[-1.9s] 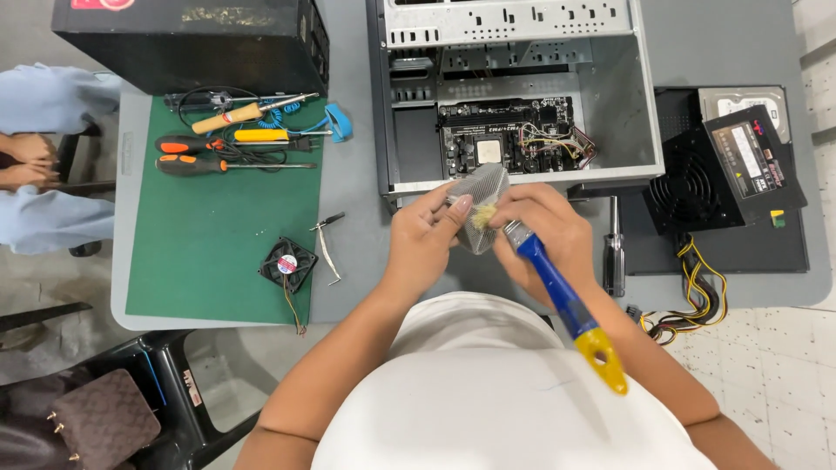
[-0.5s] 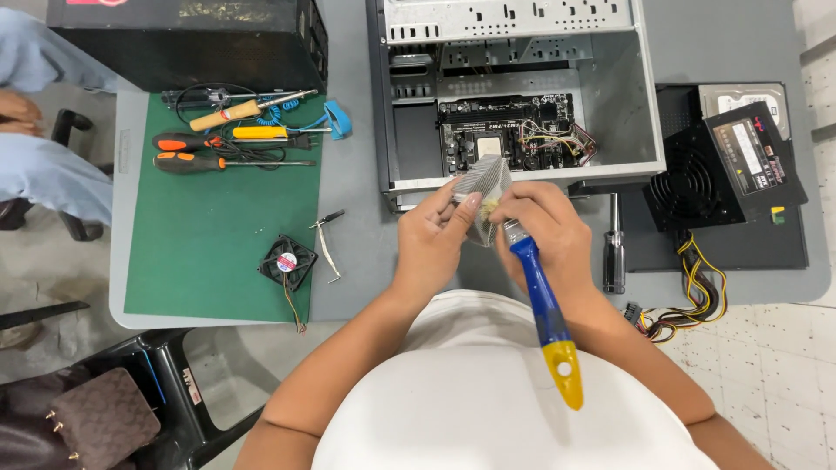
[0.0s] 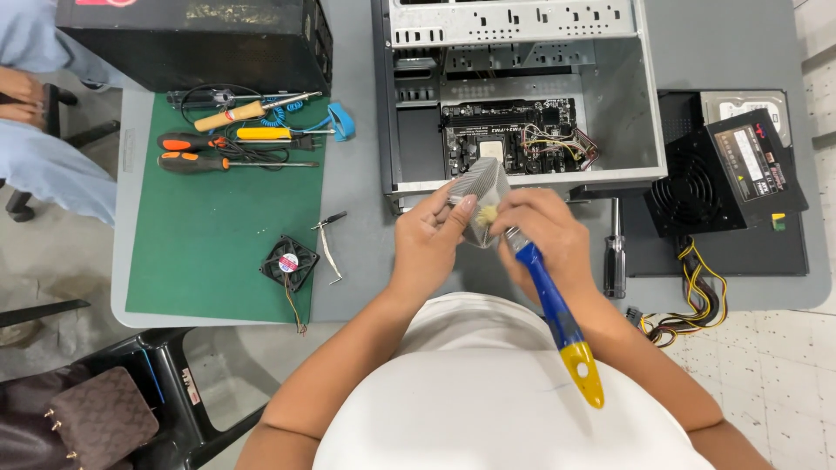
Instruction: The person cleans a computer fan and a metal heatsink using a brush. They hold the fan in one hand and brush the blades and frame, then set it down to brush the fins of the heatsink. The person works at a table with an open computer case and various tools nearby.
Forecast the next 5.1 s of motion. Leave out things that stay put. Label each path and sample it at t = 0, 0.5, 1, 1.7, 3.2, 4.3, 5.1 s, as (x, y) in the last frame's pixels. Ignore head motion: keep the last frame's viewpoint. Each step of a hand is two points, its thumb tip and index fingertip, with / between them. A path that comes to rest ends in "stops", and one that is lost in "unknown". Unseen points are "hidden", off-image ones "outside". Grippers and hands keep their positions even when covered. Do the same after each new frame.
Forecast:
blue and yellow paintbrush: (550, 298) (538, 307) (535, 313) (606, 248) (539, 253) (528, 224) (501, 236)
finned metal heatsink: (479, 197) (478, 197) (482, 194) (473, 237) (459, 260) stops
metal retention clip with black lever: (327, 247) (327, 247) (327, 247) (327, 247) (322, 224) (484, 258) (461, 258)
left hand: (471, 200)/(467, 182) (468, 198)/(465, 179) (474, 205)/(471, 188) (467, 257)/(465, 227) (337, 249)/(320, 239) (475, 260)/(473, 251) (430, 265)/(435, 254)
right hand: (500, 230)/(495, 233) (495, 232)/(497, 246) (481, 232)/(484, 245) (542, 244)/(542, 242) (522, 284)/(512, 270) (496, 262)/(501, 246) (493, 269)/(493, 257)

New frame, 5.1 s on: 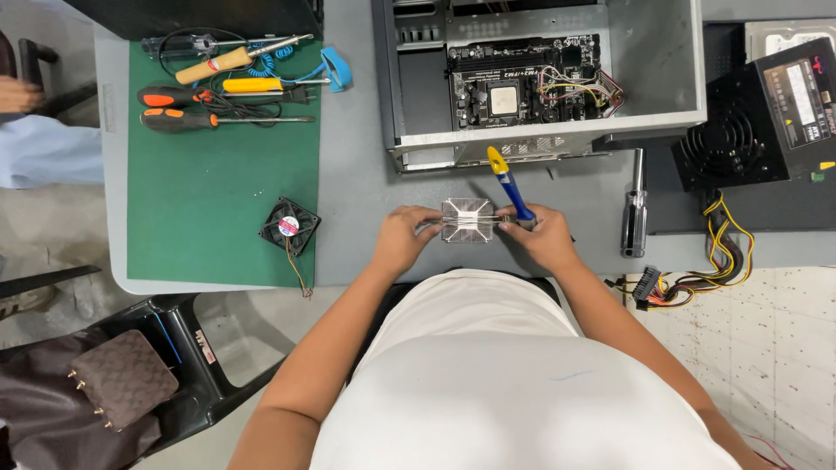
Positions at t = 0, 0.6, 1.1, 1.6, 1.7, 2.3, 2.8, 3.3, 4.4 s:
blue and yellow paintbrush: (513, 195) (496, 193) (491, 192) (486, 192) (485, 191) (499, 203) (561, 190) (592, 240) (606, 193)
small black cooling fan: (289, 226) (289, 226) (289, 226) (289, 226) (289, 226) (289, 226) (302, 222) (392, 183) (429, 193)
left hand: (437, 227)/(442, 215) (444, 223)/(444, 204) (444, 220)/(445, 213) (445, 222)/(443, 219) (444, 222)/(442, 219) (371, 206)/(370, 206) (331, 225)/(300, 208) (405, 184)/(387, 157) (426, 210)/(420, 149)
right hand: (504, 229)/(504, 217) (493, 230)/(502, 219) (501, 219)/(508, 212) (502, 218)/(508, 211) (500, 217)/(506, 210) (509, 219)/(529, 214) (525, 203)/(517, 211) (464, 217)/(482, 188) (470, 195)/(470, 169)

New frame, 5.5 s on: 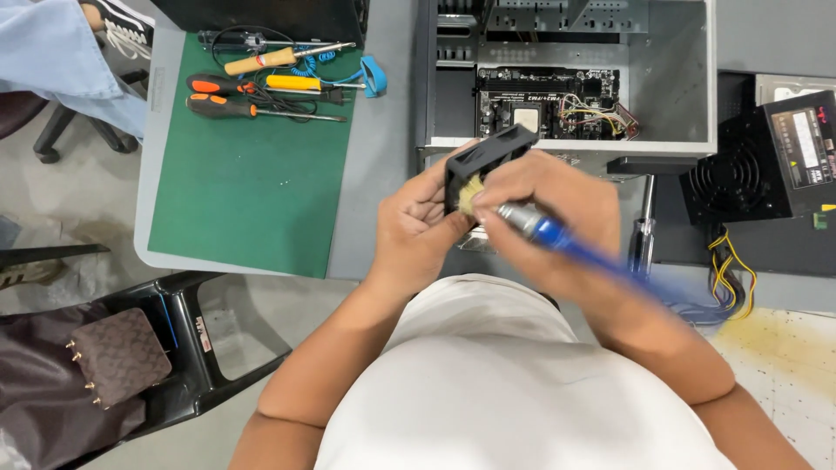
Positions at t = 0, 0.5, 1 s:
blue and yellow paintbrush: (607, 268) (587, 269) (707, 220)
small black cooling fan: (486, 167) (484, 178) (487, 203)
right hand: (482, 209)/(480, 205) (491, 181)/(488, 184) (564, 173)/(573, 159)

